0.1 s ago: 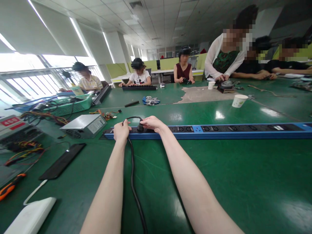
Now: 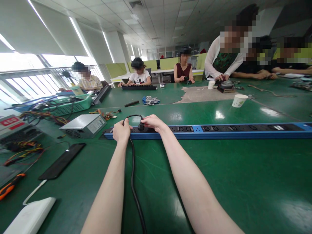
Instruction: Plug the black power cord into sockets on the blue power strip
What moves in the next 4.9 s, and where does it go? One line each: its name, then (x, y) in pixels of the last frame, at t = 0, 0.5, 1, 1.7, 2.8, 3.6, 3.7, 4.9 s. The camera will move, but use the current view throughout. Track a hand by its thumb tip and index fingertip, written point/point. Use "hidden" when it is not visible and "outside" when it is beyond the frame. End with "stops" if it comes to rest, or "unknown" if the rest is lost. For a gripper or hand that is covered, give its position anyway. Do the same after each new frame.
black power cord: (134, 162) (136, 162) (137, 162) (137, 161) (138, 163) stops
left hand: (129, 120)/(130, 125) (130, 124)/(128, 122) (128, 124)/(129, 122) (121, 125)/(126, 123) stops
right hand: (140, 122)/(142, 121) (140, 122)/(141, 123) (137, 123)/(143, 127) (138, 122)/(142, 125) (144, 120)/(147, 123) (144, 122)/(151, 127) (144, 122)/(151, 127) (144, 122)/(150, 123)

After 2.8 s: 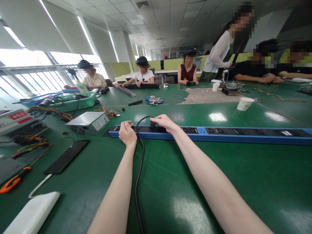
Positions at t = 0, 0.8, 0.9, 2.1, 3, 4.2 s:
black power cord: (142, 162) (143, 163) (143, 163) (144, 164) (159, 167) (159, 174)
left hand: (126, 123)/(131, 122) (126, 124)/(131, 122) (126, 124)/(131, 123) (127, 124)/(132, 123) (165, 109)/(166, 114) (162, 125)/(162, 125)
right hand: (149, 119)/(151, 123) (149, 122)/(156, 127) (149, 122)/(155, 127) (149, 121)/(154, 123) (179, 123)/(180, 127) (178, 124)/(181, 124)

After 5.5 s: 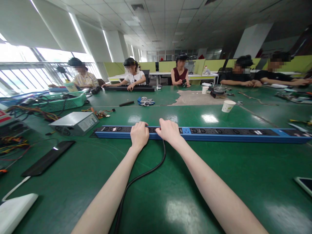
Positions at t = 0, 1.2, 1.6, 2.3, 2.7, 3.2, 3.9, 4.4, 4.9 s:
black power cord: (139, 177) (181, 179) (181, 180) (224, 172) (221, 179) (223, 181) (250, 179) (239, 181) (239, 175)
right hand: (159, 128)/(161, 125) (188, 125)/(190, 125) (186, 128)/(188, 126) (220, 106)/(222, 106) (216, 127)/(218, 126) (217, 126)/(218, 125) (244, 120)/(241, 122) (245, 132)/(240, 128) (235, 120)/(241, 123)

